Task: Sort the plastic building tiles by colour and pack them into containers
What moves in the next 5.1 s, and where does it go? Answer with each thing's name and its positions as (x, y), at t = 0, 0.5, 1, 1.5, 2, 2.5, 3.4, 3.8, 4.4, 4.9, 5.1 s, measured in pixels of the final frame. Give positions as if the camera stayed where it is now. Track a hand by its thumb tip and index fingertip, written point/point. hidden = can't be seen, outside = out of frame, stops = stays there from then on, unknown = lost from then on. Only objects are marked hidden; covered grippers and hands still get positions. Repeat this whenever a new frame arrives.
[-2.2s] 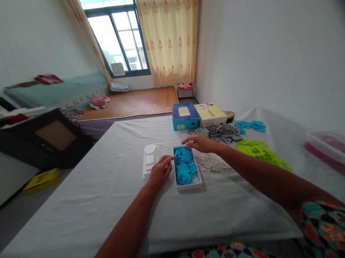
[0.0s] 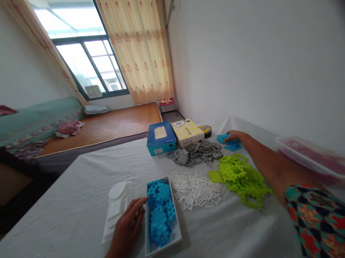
bunch of blue tiles: (224, 139) (227, 138) (177, 171) (156, 183) (159, 177) (154, 202) hidden hidden hidden hidden hidden
small bunch of blue tiles: (233, 146) (233, 146) (233, 146) (233, 146) (233, 146) (233, 146) (231, 148) (213, 160) (166, 189) hidden hidden
left hand: (143, 211)/(148, 201) (143, 210)/(148, 200) (143, 213)/(150, 201) (148, 230)/(158, 221) (141, 223)/(151, 210) (144, 225)/(151, 207) (141, 218)/(149, 205) (140, 216)/(149, 205) (142, 230)/(153, 222) (117, 209)/(114, 198) (124, 211)/(119, 198)
right hand: (223, 142)/(225, 134) (225, 142)/(229, 135) (181, 180)/(178, 166) (143, 190)/(148, 178) (151, 173)/(151, 173) (155, 212)/(150, 188) (227, 153)/(231, 148) unknown

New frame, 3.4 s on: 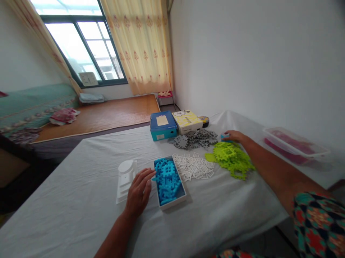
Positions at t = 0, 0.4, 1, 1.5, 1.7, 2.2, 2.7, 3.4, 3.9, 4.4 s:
white rectangular box: (170, 185) (170, 185) (170, 185) (170, 185) (170, 185) (170, 185) (170, 185) (176, 197) (178, 198) (173, 199)
white moulded lid: (126, 179) (126, 179) (126, 179) (128, 180) (129, 178) (148, 177) (170, 178) stops
small bunch of blue tiles: (225, 137) (209, 145) (168, 164) hidden hidden hidden hidden hidden hidden hidden
left hand: (149, 183)/(156, 174) (148, 182)/(155, 174) (152, 190)/(160, 185) (127, 179)/(123, 171) (132, 181)/(127, 172) (146, 179)/(143, 163) (172, 174)/(168, 162) (156, 197)/(161, 180) (166, 191)/(168, 191) (163, 194)/(168, 191)

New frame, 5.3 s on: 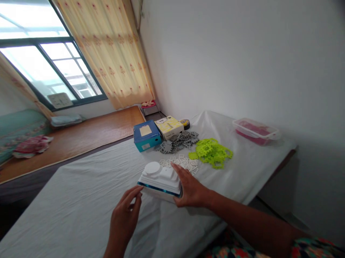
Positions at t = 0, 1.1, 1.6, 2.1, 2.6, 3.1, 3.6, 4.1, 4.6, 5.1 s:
white rectangular box: (160, 191) (238, 147) stops
white moulded lid: (161, 176) (241, 137) stops
teal shoebox: (148, 142) (148, 142) (148, 142) (148, 142) (148, 142) (148, 142) (124, 168) (121, 168) (94, 163) (145, 182)
blue shoebox lid: (146, 131) (146, 131) (146, 131) (146, 131) (146, 131) (143, 132) (153, 138) (157, 144) (109, 174) (109, 174)
left hand: (141, 196)/(144, 189) (154, 183)/(159, 179) (144, 186)/(150, 180) (145, 188)/(152, 181) (146, 188)/(153, 181) (143, 188)/(150, 181) (90, 188)/(90, 181) (90, 193)/(98, 194) (53, 204)/(66, 198) (112, 210)/(116, 199)
right hand: (176, 200)/(172, 164) (242, 144)/(243, 132) (187, 155)/(183, 150) (177, 134)/(176, 131) (163, 138)/(161, 133) (149, 138)/(149, 138) (159, 144)/(161, 144) (161, 158)/(164, 152) (125, 201)/(124, 206) (169, 161)/(164, 160)

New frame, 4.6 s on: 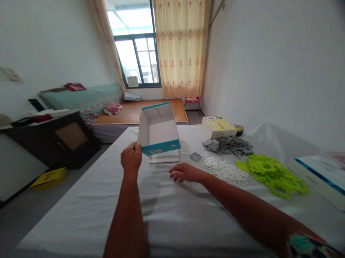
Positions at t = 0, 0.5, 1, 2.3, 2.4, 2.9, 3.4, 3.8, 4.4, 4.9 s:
teal shoebox: (158, 130) (194, 163) (192, 166) (201, 165) stops
bunch of lime green tiles: hidden hidden hidden (257, 165) (258, 165) (257, 162) (277, 158) (203, 148) (190, 167) (190, 167)
left hand: (138, 145)/(142, 145) (169, 169)/(171, 163) (175, 154)/(173, 152) (174, 155)/(174, 152) stops
right hand: (174, 169)/(171, 172) (215, 157)/(209, 154) (238, 148)/(232, 142) (258, 176)/(258, 160) (260, 176)/(259, 160) (267, 173)/(262, 160) (276, 162)/(278, 150) (210, 156)/(206, 138) (256, 161)/(256, 146) (259, 172)/(256, 155)

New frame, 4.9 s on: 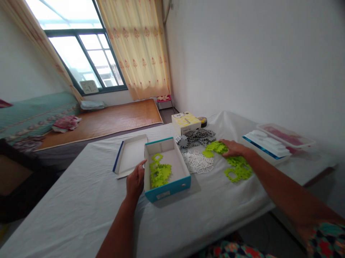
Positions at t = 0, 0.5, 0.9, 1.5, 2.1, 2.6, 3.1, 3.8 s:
bunch of lime green tiles: (217, 148) (216, 147) (219, 143) (198, 134) (163, 169) (163, 169) (163, 169) hidden
small bunch of lime green tiles: hidden hidden hidden (209, 152) (209, 152) (210, 149) (214, 147) (161, 163)
right hand: (222, 155)/(218, 142) (223, 153)/(218, 141) (227, 146)/(224, 138) (198, 138)/(197, 129) (205, 138)/(201, 133) (212, 153)/(208, 149) (217, 150)/(214, 148) (207, 153)/(202, 142)

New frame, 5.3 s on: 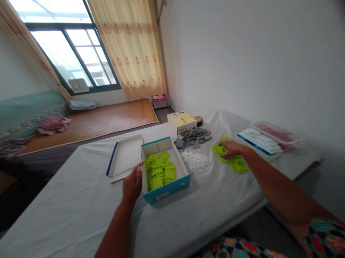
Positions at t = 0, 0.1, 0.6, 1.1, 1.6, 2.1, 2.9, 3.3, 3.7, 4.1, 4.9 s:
teal shoebox: (164, 171) (164, 171) (164, 171) (164, 171) (164, 171) (164, 171) (164, 171) (159, 175) (161, 174) (164, 173) (164, 173)
blue shoebox lid: (125, 157) (125, 157) (125, 157) (125, 157) (125, 157) (125, 157) (125, 157) (125, 157) (125, 157) (121, 160) (134, 147)
bunch of lime green tiles: (220, 151) (219, 151) (220, 150) (185, 144) (170, 173) (170, 173) hidden hidden hidden hidden hidden
small bunch of lime green tiles: (240, 165) (240, 165) (240, 165) (240, 165) (240, 165) (240, 165) (234, 160) (233, 159) (203, 149) (168, 165) hidden
left hand: (140, 169)/(143, 163) (140, 169)/(143, 163) (140, 169)/(143, 163) (140, 169)/(144, 163) (140, 169)/(144, 163) (140, 170)/(143, 163) (138, 170)/(142, 166) (130, 172)/(135, 176) (134, 172)/(140, 175) (106, 173)/(102, 167) (137, 171)/(138, 162)
right hand: (223, 156)/(219, 147) (223, 155)/(220, 146) (224, 153)/(219, 146) (185, 150)/(176, 142) (208, 150)/(206, 145) (223, 144)/(222, 139) (233, 166)/(227, 155) (233, 165)/(228, 155) (201, 158)/(195, 147) (167, 169)/(162, 152) (183, 167)/(178, 161)

